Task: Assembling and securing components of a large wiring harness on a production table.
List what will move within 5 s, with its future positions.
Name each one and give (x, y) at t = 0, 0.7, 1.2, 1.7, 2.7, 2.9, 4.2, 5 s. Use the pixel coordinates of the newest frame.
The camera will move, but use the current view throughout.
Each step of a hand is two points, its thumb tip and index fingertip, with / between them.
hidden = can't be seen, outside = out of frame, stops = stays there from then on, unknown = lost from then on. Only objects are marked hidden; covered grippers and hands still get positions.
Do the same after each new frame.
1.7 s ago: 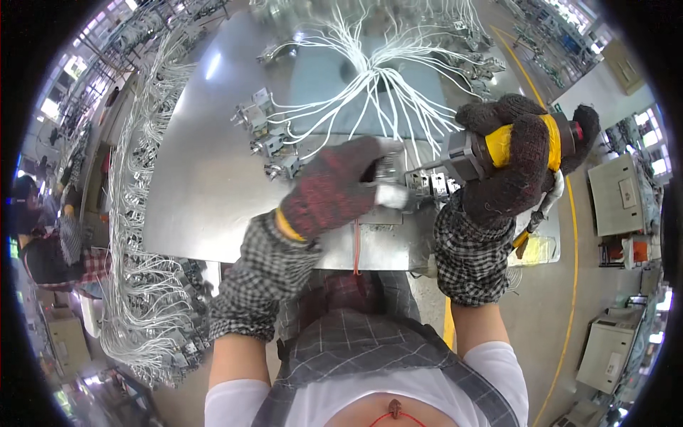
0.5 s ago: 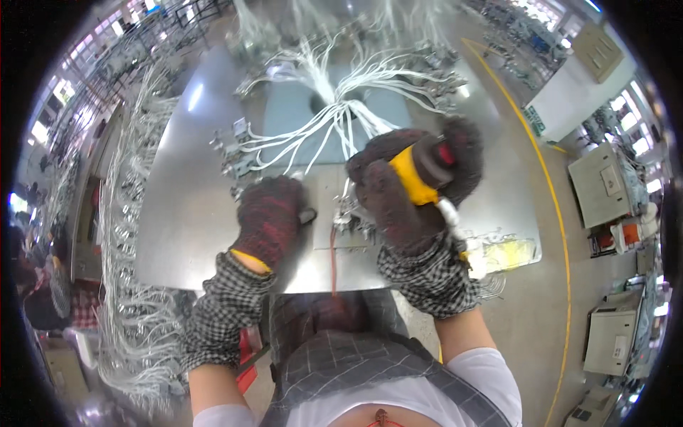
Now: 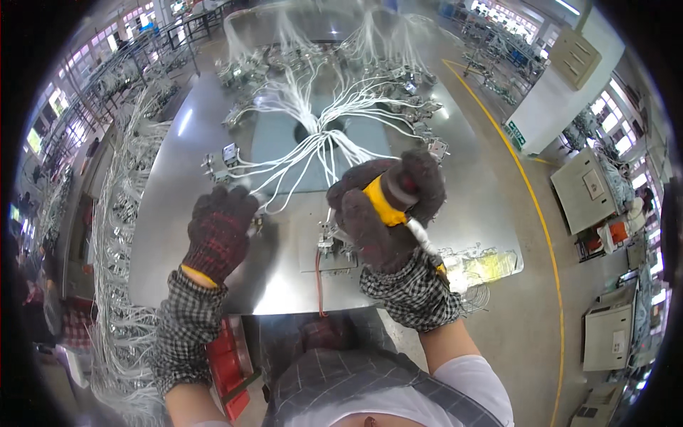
power screwdriver wrapped in yellow tape: (388, 199) (394, 195) (394, 197) (396, 197) (393, 195) (393, 195) (397, 196) (398, 182)
metal thermostat with white lead: (254, 222) (272, 223) (286, 237) (259, 220) (286, 231) (297, 234) (351, 249) (351, 249)
left hand: (243, 222)/(253, 206) (259, 218)/(271, 205) (308, 257)/(291, 209) (254, 206)/(242, 174) (287, 238)/(293, 216) (270, 217)/(299, 214) (271, 226)/(257, 190) (321, 248)/(311, 210)
right hand: (340, 202)/(376, 157) (361, 186)/(427, 136) (364, 184)/(429, 138) (378, 189)/(411, 142) (361, 185)/(428, 137) (359, 186)/(427, 133) (364, 187)/(430, 135) (377, 173)/(415, 127)

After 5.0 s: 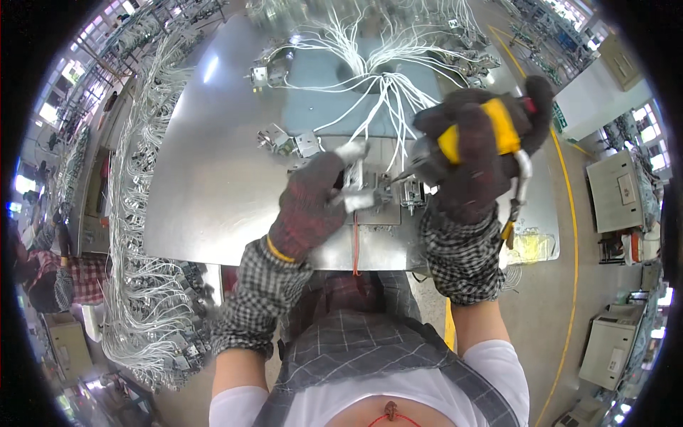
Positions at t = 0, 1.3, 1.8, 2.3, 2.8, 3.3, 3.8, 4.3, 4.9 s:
power screwdriver wrapped in yellow tape: (477, 135) (468, 148) (470, 147) (474, 148) (498, 143) (483, 146) (478, 146) (467, 154) (506, 146)
metal thermostat with white lead: (357, 179) (372, 186) stops
metal thermostat with white lead: hidden (332, 171) (331, 171) (341, 173) (379, 183) (368, 184) (374, 188) (407, 198) (407, 198)
metal thermostat with white lead: (275, 140) (275, 140) (275, 140) (275, 140) (275, 140) (275, 140) (275, 140) (294, 142) (370, 169)
left hand: (367, 198)/(359, 154) (335, 194)/(340, 149) (332, 191)/(330, 163) (316, 170)/(338, 165) (381, 199)/(379, 154) (377, 210)/(368, 165) (382, 214)/(377, 165) (296, 150)/(291, 118) (376, 199)/(364, 157)
right hand: (457, 119)/(500, 78) (414, 141)/(502, 93) (422, 139)/(496, 87) (428, 135)/(515, 92) (502, 119)/(547, 97) (473, 122)/(529, 90) (459, 129)/(530, 94) (435, 140)/(523, 97) (503, 120)/(555, 100)

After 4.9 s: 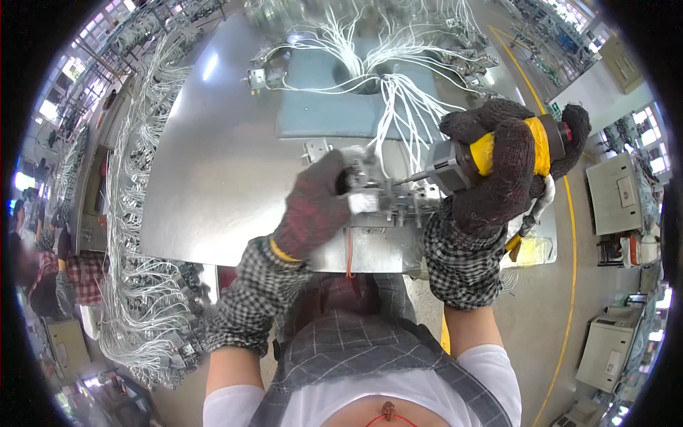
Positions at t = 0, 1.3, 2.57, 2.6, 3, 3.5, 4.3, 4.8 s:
power screwdriver wrapped in yellow tape: (504, 151) (466, 153) (460, 160) (461, 160) (467, 160) (469, 155) (481, 150) (471, 152)
metal thermostat with white lead: (363, 173) (384, 205) stops
metal thermostat with white lead: (316, 152) (348, 176) (386, 198) stops
metal thermostat with white lead: hidden (315, 148) (325, 151) (326, 151) (337, 182) (340, 168) (369, 186) (367, 187)
left hand: (371, 201)/(360, 159) (357, 197)/(356, 154) (330, 166)/(335, 125) (331, 166)/(337, 126) (340, 205)/(345, 164) (346, 188)/(344, 154) (380, 212)/(365, 169) (377, 217)/(365, 169)
right hand: (500, 124)/(555, 103) (452, 138)/(513, 87) (430, 140)/(532, 102) (432, 141)/(532, 103) (429, 143)/(518, 98) (495, 132)/(502, 93) (472, 124)/(538, 98) (435, 134)/(521, 94)

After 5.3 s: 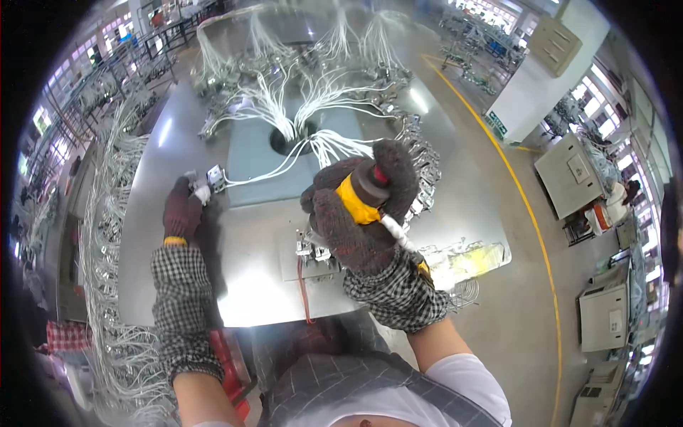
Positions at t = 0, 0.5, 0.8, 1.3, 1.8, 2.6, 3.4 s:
power screwdriver wrapped in yellow tape: (359, 197) (362, 197) (374, 191) (384, 192) (366, 198) (373, 192) (380, 194)
metal thermostat with white lead: (198, 189) (262, 259) (265, 246) (304, 242) stops
metal thermostat with white lead: (216, 177) (216, 177) (216, 177) (216, 177) (246, 204) (270, 218) (303, 241)
left hand: (206, 185)/(192, 173) (272, 268)/(272, 230) (288, 264)/(284, 226) (315, 263)/(299, 226) (260, 213)/(244, 177) (258, 213)/(265, 195) (318, 261)/(305, 224)
right hand: (315, 197)/(375, 135) (320, 197)/(383, 136) (357, 177)/(413, 122) (362, 181)/(427, 130) (316, 204)/(356, 152) (348, 177)/(413, 126) (356, 179)/(420, 131)

